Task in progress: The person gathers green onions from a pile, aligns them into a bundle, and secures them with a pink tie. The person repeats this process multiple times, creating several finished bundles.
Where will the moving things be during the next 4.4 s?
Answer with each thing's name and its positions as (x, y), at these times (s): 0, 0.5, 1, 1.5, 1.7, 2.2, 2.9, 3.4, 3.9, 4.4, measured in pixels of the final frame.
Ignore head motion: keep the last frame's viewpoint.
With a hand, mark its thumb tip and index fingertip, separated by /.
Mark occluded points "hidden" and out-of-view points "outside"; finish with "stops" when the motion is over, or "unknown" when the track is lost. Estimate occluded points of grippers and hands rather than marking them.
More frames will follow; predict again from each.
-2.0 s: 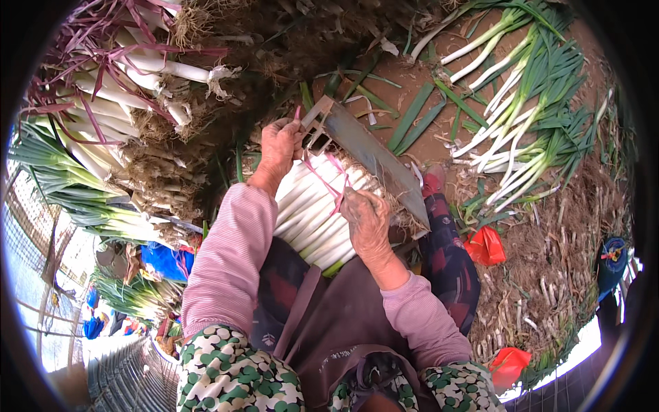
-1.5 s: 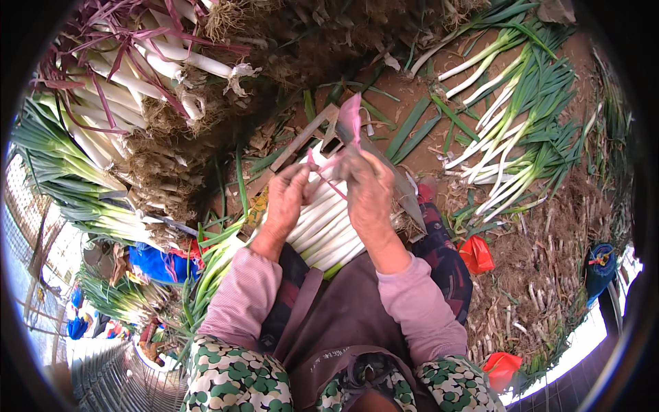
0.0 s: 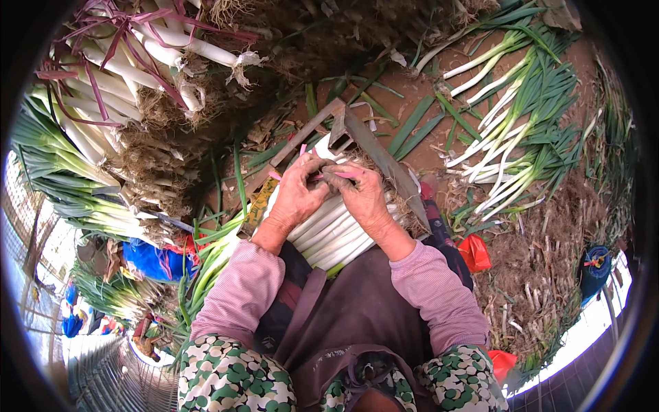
large bundle of green onions: (319, 229) (317, 227) (318, 235) (313, 230) (312, 230) (308, 229) (303, 235) (309, 232) (278, 279) (265, 276)
left hand: (326, 182)/(329, 165) (332, 178)/(328, 166) (311, 179)/(312, 172) (316, 171)/(315, 172) (314, 172)/(314, 174) (306, 164)/(306, 155) (305, 175)/(290, 157) (307, 174)/(299, 155) (251, 247)/(233, 239) (236, 260)/(216, 254)
right hand: (330, 178)/(328, 169) (339, 172)/(341, 166) (326, 170)/(335, 163) (320, 186)/(326, 177) (319, 186)/(326, 180) (324, 193)/(328, 185) (331, 210)/(333, 202) (398, 255)/(400, 248) (299, 256)/(291, 253) (256, 251)/(244, 233)

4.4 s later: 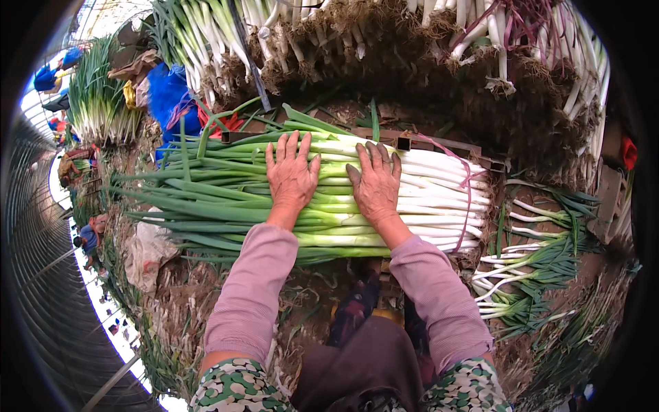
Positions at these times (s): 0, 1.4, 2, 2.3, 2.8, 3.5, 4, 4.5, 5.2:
large bundle of green onions: (327, 198) (285, 192) (319, 194) (332, 193) (336, 194) (351, 203) (358, 202) stops
left hand: (317, 159)/(306, 135) (282, 156)/(269, 140) (260, 151)/(260, 144) (258, 145)/(260, 139) (338, 175)/(339, 148) (360, 161)/(368, 150) (358, 158)/(365, 152) (366, 163)/(373, 157) (360, 169)/(366, 168)
right hand: (349, 170)/(361, 147) (268, 132)/(272, 128) (275, 139)/(277, 130) (296, 143)/(309, 142) (352, 170)/(356, 152) (393, 165)/(397, 157) (390, 170)/(398, 156) (393, 166)/(399, 154) (392, 171)/(396, 159)

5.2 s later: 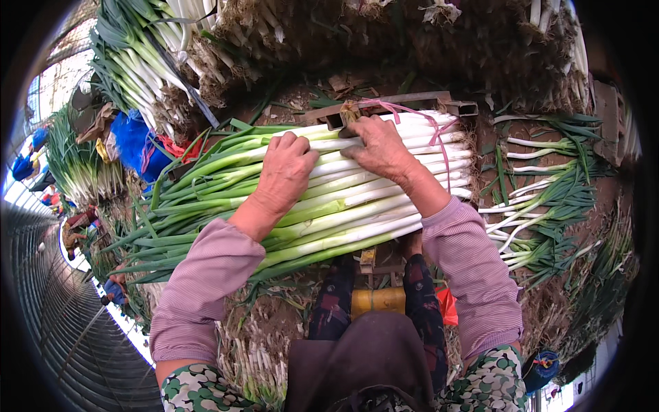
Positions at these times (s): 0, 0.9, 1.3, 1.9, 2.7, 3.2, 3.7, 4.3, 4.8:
large bundle of green onions: (314, 198) (316, 195) (319, 193) (315, 195) (300, 194) (304, 197) (302, 197) (289, 197) (282, 199)
left hand: (306, 162)/(312, 159) (302, 157)/(307, 143) (309, 162)/(309, 151) (314, 141)/(307, 144) (112, 179)/(103, 166) (300, 157)/(299, 141) (276, 170)/(282, 161) (185, 195)/(177, 162) (272, 157)/(269, 146)

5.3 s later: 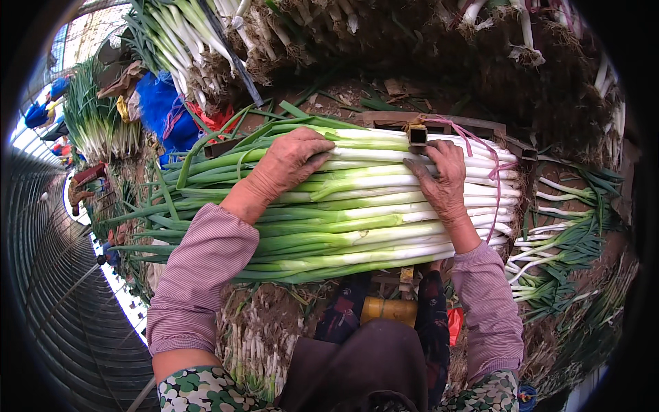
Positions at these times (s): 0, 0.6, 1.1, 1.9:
left hand: (324, 157)/(331, 145) (316, 137)/(314, 133) (219, 136)/(224, 114) (297, 160)/(299, 148)
right hand: (410, 164)/(421, 151) (408, 165)/(419, 152) (380, 171)/(380, 153) (344, 156)/(347, 145)

